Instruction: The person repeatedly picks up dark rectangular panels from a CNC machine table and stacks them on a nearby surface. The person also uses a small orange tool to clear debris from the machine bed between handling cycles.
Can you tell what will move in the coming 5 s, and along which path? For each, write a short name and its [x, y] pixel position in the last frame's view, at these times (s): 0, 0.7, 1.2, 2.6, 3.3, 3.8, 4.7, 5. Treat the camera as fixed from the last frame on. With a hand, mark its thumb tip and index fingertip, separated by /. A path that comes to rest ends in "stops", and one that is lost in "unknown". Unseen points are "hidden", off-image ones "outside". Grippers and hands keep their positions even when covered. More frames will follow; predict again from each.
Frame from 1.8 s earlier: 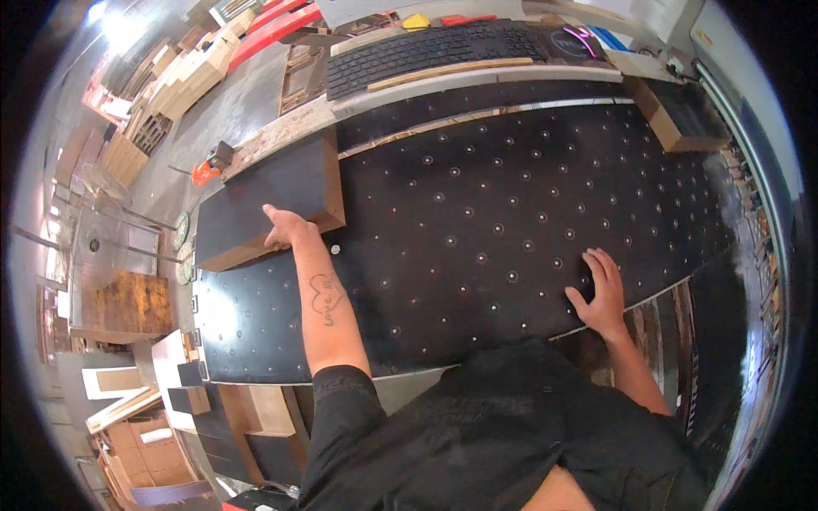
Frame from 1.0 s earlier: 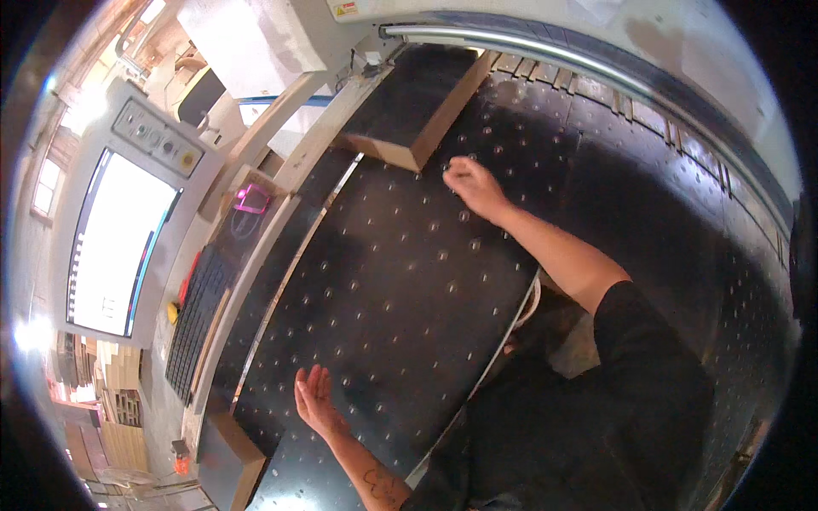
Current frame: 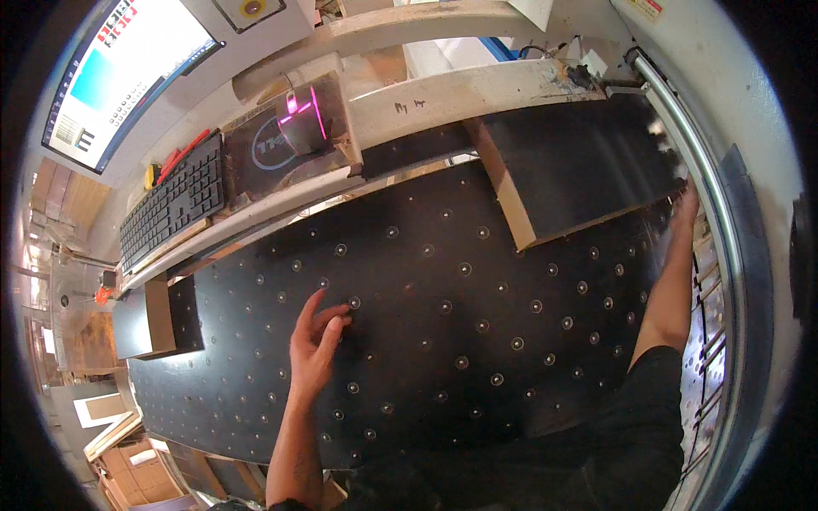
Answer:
thick stack of black panels: [578, 166] [417, 223] [278, 333] [179, 397] [156, 408] [146, 426] [164, 453] [182, 460]
left hand: [338, 319]/[322, 291] [302, 292]/[301, 271] [226, 393]/[224, 373] [140, 399]/[156, 400] [132, 412]/[146, 412] [132, 429]/[138, 426] [170, 478]/[175, 473] [202, 489]/[209, 486]
right hand: [690, 174]/[684, 174] [580, 180]/[564, 154] [419, 263]/[410, 243] [192, 356]/[211, 340] [149, 370]/[163, 355] [141, 388]/[153, 373] [134, 406]/[145, 408] [159, 418]/[172, 421]

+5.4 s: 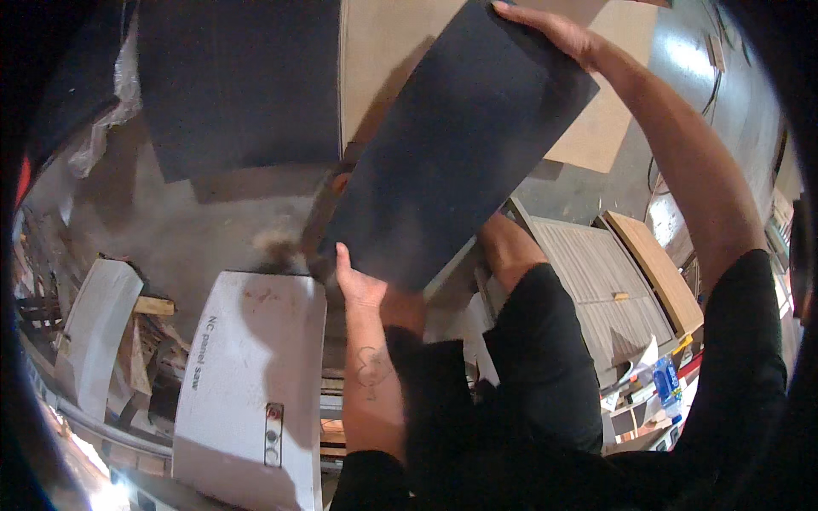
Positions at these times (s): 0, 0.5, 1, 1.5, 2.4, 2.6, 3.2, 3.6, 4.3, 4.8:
thick stack of black panels: [458, 147] [424, 93] [419, 77] [418, 65] [415, 27] stops
left hand: [339, 241]/[363, 221] [363, 205]/[379, 176] [368, 199]/[382, 180] [367, 185]/[386, 170] [357, 143]/[381, 129] [400, 195]/[405, 194] [383, 238]/[362, 211] [414, 253]/[372, 221] [620, 493]/[631, 474] [639, 467]/[641, 448]
right hand: [493, 4]/[484, 28] outside [496, 29]/[522, 37] [448, 86]/[458, 97] [455, 63]/[478, 65] [508, 196]/[516, 156] [641, 471]/[667, 403] outside/[613, 503] [535, 499]/[537, 491] [551, 484]/[555, 472]

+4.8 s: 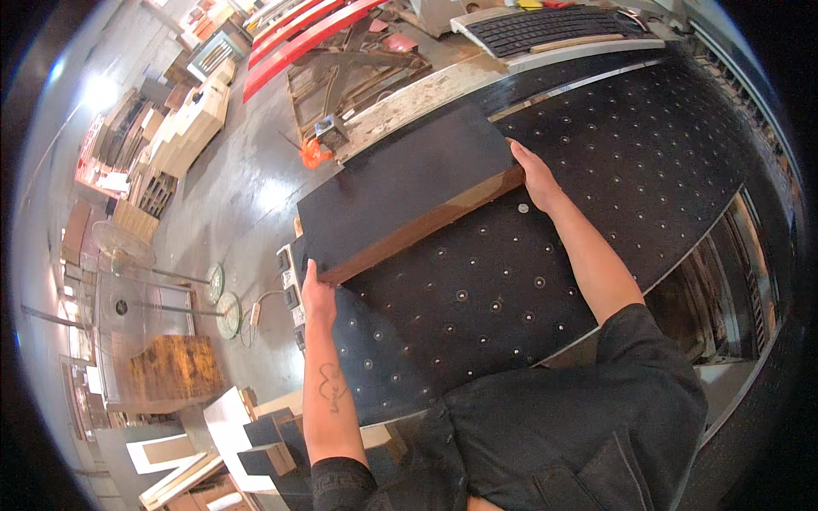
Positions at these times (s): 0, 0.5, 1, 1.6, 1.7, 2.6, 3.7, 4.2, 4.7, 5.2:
thick stack of black panels: [409, 192] [410, 228] [404, 304] [335, 391] [323, 410] [284, 428] [343, 424] [352, 429] [362, 419] [359, 425]
left hand: [309, 261]/[322, 256] [315, 309]/[324, 305] [308, 352]/[322, 354] [282, 438]/[304, 434] [273, 448]/[292, 441] [270, 461]/[283, 449] [398, 426]/[401, 421] [402, 418]/[404, 420] [396, 426]/[397, 419] [392, 429]/[394, 420]
right hand: [514, 142]/[506, 139] [517, 177]/[514, 168] [455, 202]/[476, 204] [348, 287]/[370, 280] [336, 307]/[357, 298] [253, 345]/[271, 338] [316, 431]/[322, 421] [331, 445]/[334, 433] [328, 409]/[333, 394] [353, 418]/[361, 405]

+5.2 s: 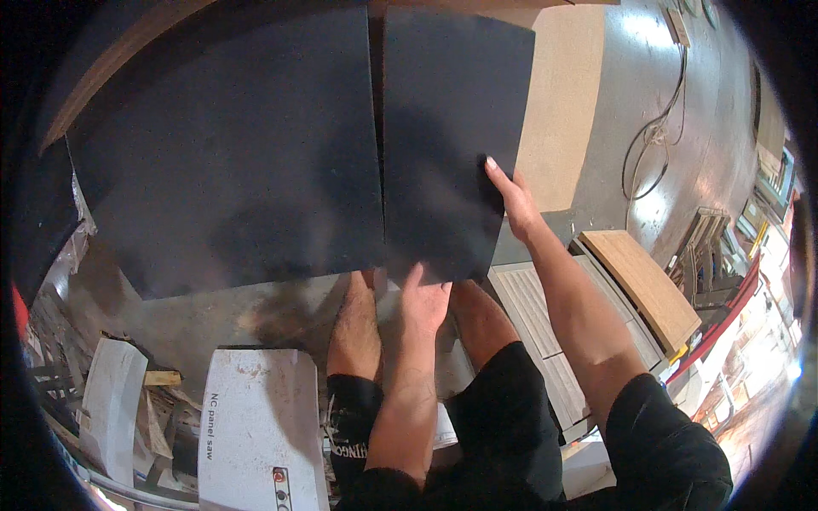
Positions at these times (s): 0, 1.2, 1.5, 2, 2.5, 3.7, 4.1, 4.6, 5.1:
thick stack of black panels: [450, 147] [432, 135] [432, 135] hidden hidden hidden hidden hidden hidden
orange air blow gun: [640, 490] [640, 490] [640, 490] [640, 490] [640, 490] [640, 490] [665, 456] outside outside
left hand: [417, 264]/[427, 246] [332, 353]/[313, 344] [353, 355]/[328, 320] [392, 433]/[372, 411] [475, 479]/[483, 458] [637, 475]/[639, 466] [661, 449]/[673, 434] outside outside/[553, 506]
right hand: [488, 161]/[491, 165] [578, 382]/[583, 315] [681, 465]/[693, 393] outside outside outside outside outside outside

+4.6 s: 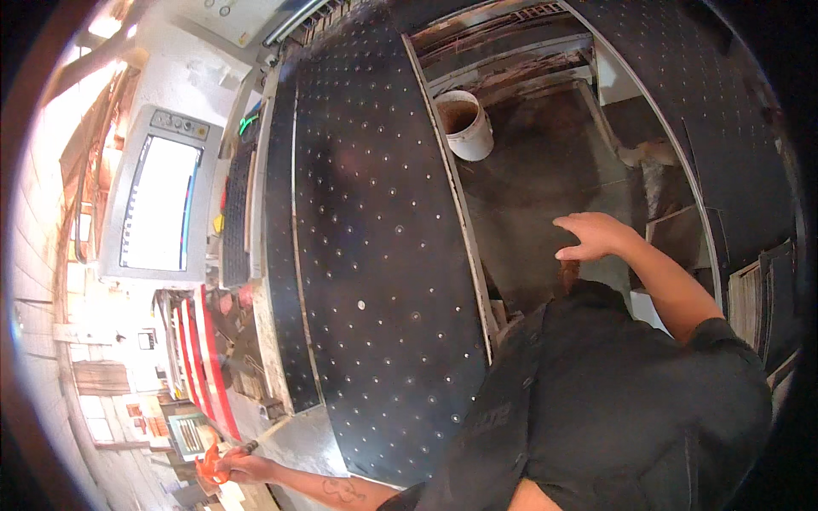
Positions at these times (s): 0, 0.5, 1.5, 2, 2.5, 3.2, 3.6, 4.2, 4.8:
orange air blow gun: [211, 468] [309, 271] [358, 121] [466, 261] [364, 349] [274, 441] [278, 423] hidden hidden
left hand: [214, 455]/[222, 447] [316, 276]/[314, 275] [364, 134]/[342, 146] [476, 264]/[459, 256] [387, 337]/[375, 319] [272, 426]/[264, 426] [283, 410]/[274, 410] [344, 286]/[335, 289] [587, 89]/[583, 74]
right hand: [563, 258]/[560, 221] [568, 236]/[566, 202] [581, 227]/[584, 198] [573, 192]/[569, 163] [555, 236]/[548, 198] [551, 242]/[544, 215] [552, 231]/[547, 202] [547, 220]/[550, 210] [623, 191]/[628, 183]

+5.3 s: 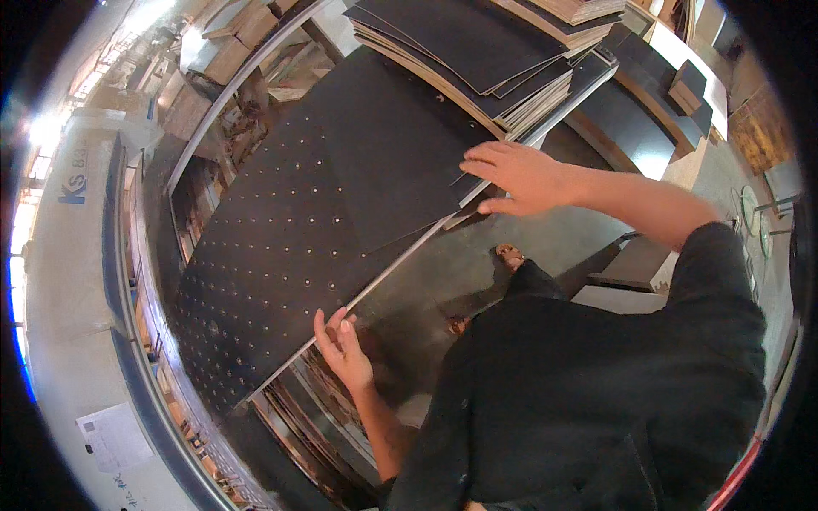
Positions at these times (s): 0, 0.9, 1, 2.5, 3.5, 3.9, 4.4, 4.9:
thin black sheet: [396, 153] [418, 165] [419, 166] [372, 57] [462, 37] [468, 43] [439, 72] [441, 80]
pile of thin black sheets: [470, 57] [470, 57] [470, 57] [470, 57] [500, 111] [496, 120] [482, 97] [485, 103]
left hand: [345, 321]/[321, 309] [419, 267]/[383, 258] [417, 268]/[385, 260] [365, 110]/[352, 127] [432, 60]/[435, 76] [427, 79]/[438, 88] [377, 132]/[390, 134] [372, 149]/[388, 148]
right hand: [486, 207]/[467, 166] [492, 240]/[482, 195] [497, 236]/[488, 191] [552, 115]/[531, 93] [564, 79]/[565, 68] [551, 99]/[556, 91] [551, 164]/[530, 146] [566, 181]/[550, 142]

